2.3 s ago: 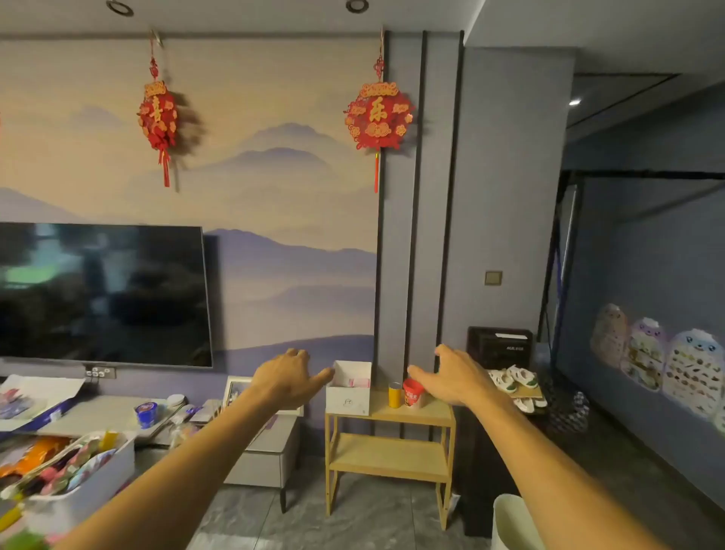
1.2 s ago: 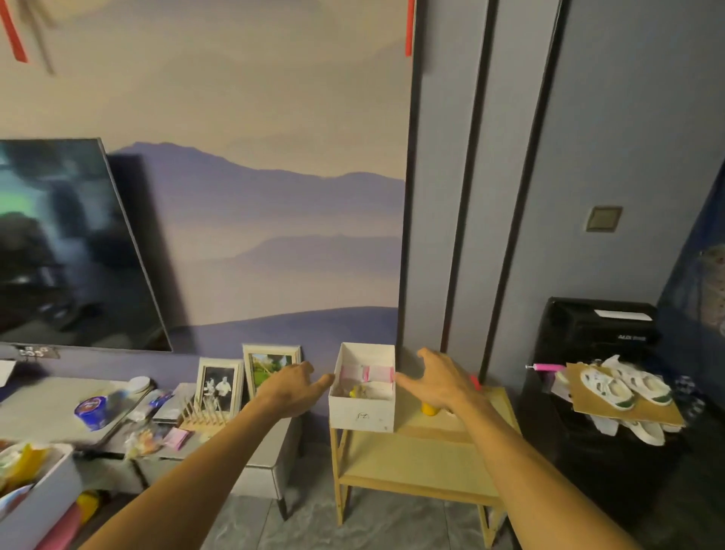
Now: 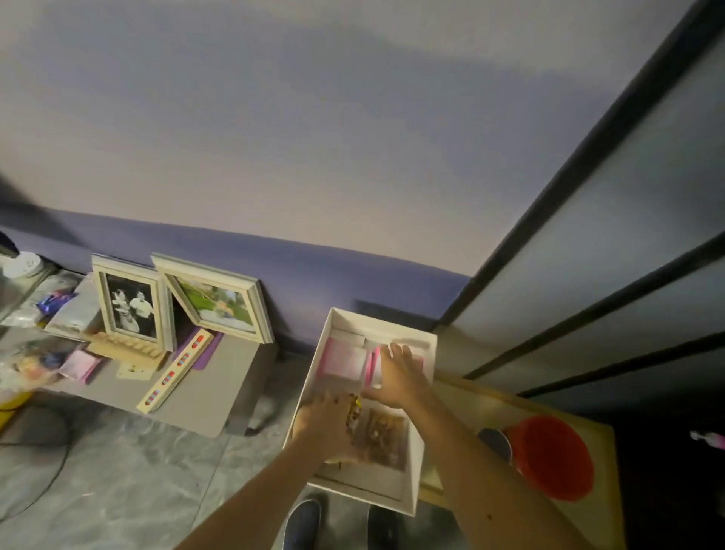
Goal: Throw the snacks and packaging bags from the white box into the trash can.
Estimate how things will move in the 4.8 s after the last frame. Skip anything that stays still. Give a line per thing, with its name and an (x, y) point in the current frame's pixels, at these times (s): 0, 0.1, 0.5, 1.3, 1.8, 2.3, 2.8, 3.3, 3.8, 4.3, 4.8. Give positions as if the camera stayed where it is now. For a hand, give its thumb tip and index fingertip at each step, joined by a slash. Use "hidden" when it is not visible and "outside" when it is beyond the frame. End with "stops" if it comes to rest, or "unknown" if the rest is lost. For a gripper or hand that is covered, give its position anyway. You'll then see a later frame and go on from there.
yellow snack packets: (353, 413) (353, 413) (348, 417) (344, 352) (521, 499) outside outside outside outside outside outside
clear pink-edged zip bag: (379, 369) (378, 369) (377, 369) (427, 346) outside outside outside outside outside outside outside
left hand: (372, 457)/(351, 393) (364, 464)/(347, 396) (349, 434)/(348, 387) (364, 395)/(341, 320) outside/(559, 489) outside outside outside outside outside unknown
right hand: (359, 390)/(383, 349) (364, 398)/(380, 347) (386, 384)/(382, 357) (412, 379)/(439, 336) outside unknown

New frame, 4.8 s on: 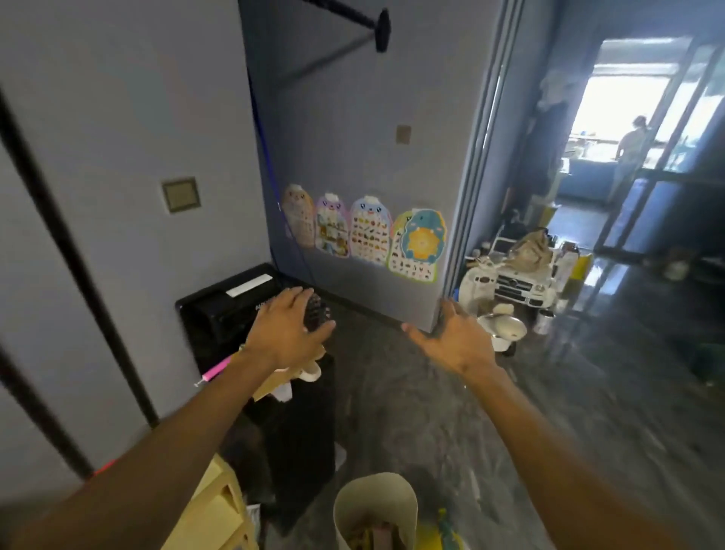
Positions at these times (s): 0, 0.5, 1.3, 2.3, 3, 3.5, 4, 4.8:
clear pink-edged zip bag: outside outside outside outside outside outside outside (355, 467)
clear packet of brown snacks: outside outside outside outside outside outside (57, 494) (400, 482)
left hand: (335, 318)/(310, 285) (49, 445)/(6, 397) outside outside outside outside outside/(2, 455) (370, 492)/(365, 437)
right hand: (402, 320)/(442, 298) (183, 408)/(248, 336) outside outside outside outside (27, 531)/(73, 477) (388, 518)/(398, 479)

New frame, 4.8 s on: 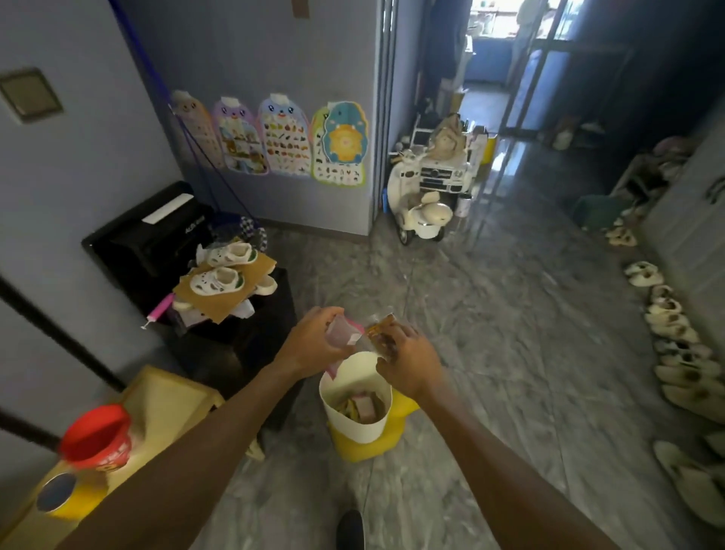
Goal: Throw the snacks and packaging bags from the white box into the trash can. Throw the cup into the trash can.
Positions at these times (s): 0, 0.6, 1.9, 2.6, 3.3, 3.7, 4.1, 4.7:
clear packet of brown snacks: (383, 337) (384, 339) (375, 362) hidden hidden hidden hidden hidden
left hand: (362, 346)/(344, 310) (370, 337)/(354, 322) (340, 333)/(321, 325) (261, 239)/(226, 220) (106, 415)/(36, 440) (21, 465)/outside (72, 470)/(6, 499) (86, 482)/(40, 499)
right hand: (379, 364)/(379, 337) (386, 350)/(384, 337) (356, 322)/(365, 307) (313, 215)/(330, 182) (159, 390)/(161, 334) (64, 449)/(76, 397) (83, 465)/(75, 404) (100, 463)/(78, 410)

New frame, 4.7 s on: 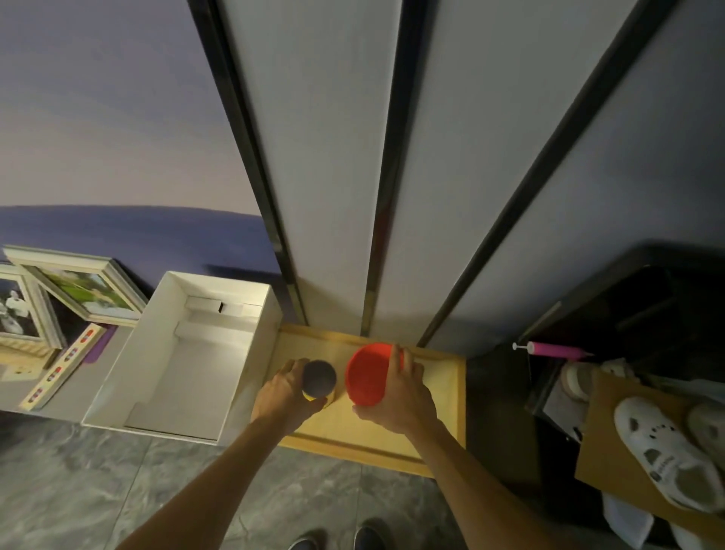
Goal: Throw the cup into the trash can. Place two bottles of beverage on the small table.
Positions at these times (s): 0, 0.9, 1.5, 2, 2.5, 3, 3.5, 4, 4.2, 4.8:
small yellow cup: (318, 381) (432, 468) outside outside outside outside hidden hidden hidden hidden
red plastic cup: (370, 375) (529, 531) outside outside outside outside hidden hidden hidden hidden
left hand: (330, 401)/(313, 362) (453, 539)/(446, 436) outside outside outside outside unknown
right hand: (348, 410)/(395, 341) outside/(624, 523) outside outside outside outside unknown

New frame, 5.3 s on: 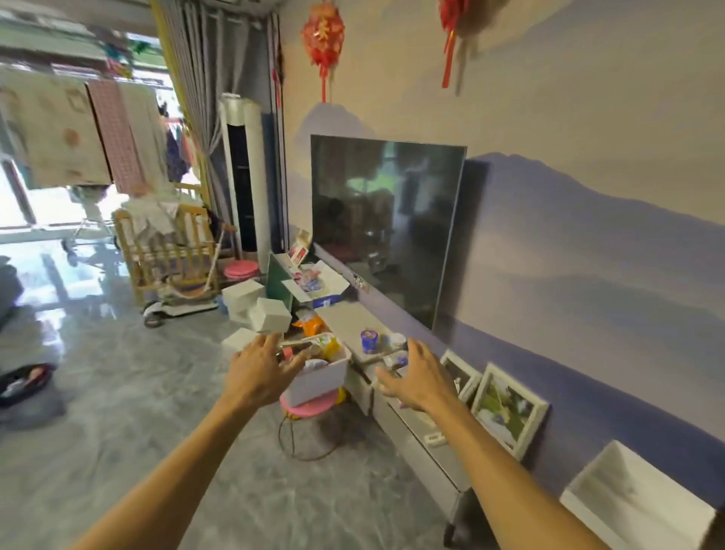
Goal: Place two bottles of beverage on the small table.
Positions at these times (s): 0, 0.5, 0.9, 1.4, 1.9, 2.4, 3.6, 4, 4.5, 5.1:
cola bottle with yellow cap: (287, 352) (287, 352) (287, 352) (287, 352) (287, 352) (287, 358) (292, 262) (306, 243) (377, 264) (518, 372)
green tea bottle with white cap: hidden hidden (286, 345) (286, 345) (286, 345) (289, 354) (308, 267) (327, 250) (399, 280) (550, 410)
left hand: (312, 348)/(285, 334) (288, 327)/(262, 324) (292, 307)/(272, 308) (281, 306)/(265, 314) (278, 341)/(262, 347) (275, 363)/(273, 362) (291, 260)/(286, 260) (313, 238)/(308, 238) (387, 258)/(386, 258) (544, 365)/(536, 360)
right hand: (377, 365)/(412, 334) (324, 331)/(347, 310) (316, 300)/(331, 289) (289, 303)/(299, 293) (279, 337)/(282, 331) (280, 357)/(276, 355) (303, 263)/(306, 259) (323, 246)/(331, 246) (396, 274)/(407, 277) (547, 389)/(573, 411)

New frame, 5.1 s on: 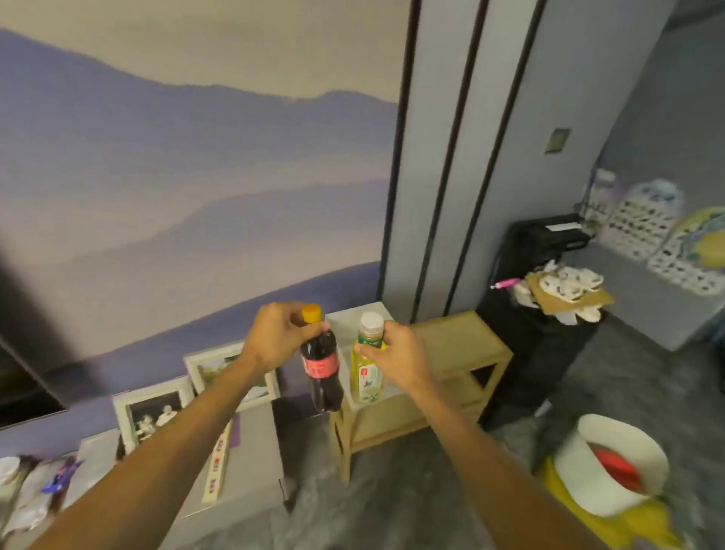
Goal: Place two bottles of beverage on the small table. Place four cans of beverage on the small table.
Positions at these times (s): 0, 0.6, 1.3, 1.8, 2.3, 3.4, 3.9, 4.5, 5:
cola bottle with yellow cap: (321, 359) (435, 276) (412, 298) (407, 307) (402, 310) (428, 284) hidden hidden hidden
green tea bottle with white cap: (368, 359) (461, 289) (425, 306) (418, 312) (414, 321) (443, 283) hidden hidden hidden
left hand: (326, 327)/(317, 330) (439, 263)/(429, 264) (409, 296)/(408, 293) (407, 306)/(401, 302) (404, 310)/(398, 305) (391, 228)/(357, 226) (338, 280)/(277, 286) outside outside
right hand: (350, 346)/(370, 339) (452, 283)/(463, 283) (421, 304)/(423, 300) (414, 311)/(419, 306) (410, 320)/(412, 313) (412, 238)/(422, 215) (365, 254)/(360, 218) outside/(1, 471) outside

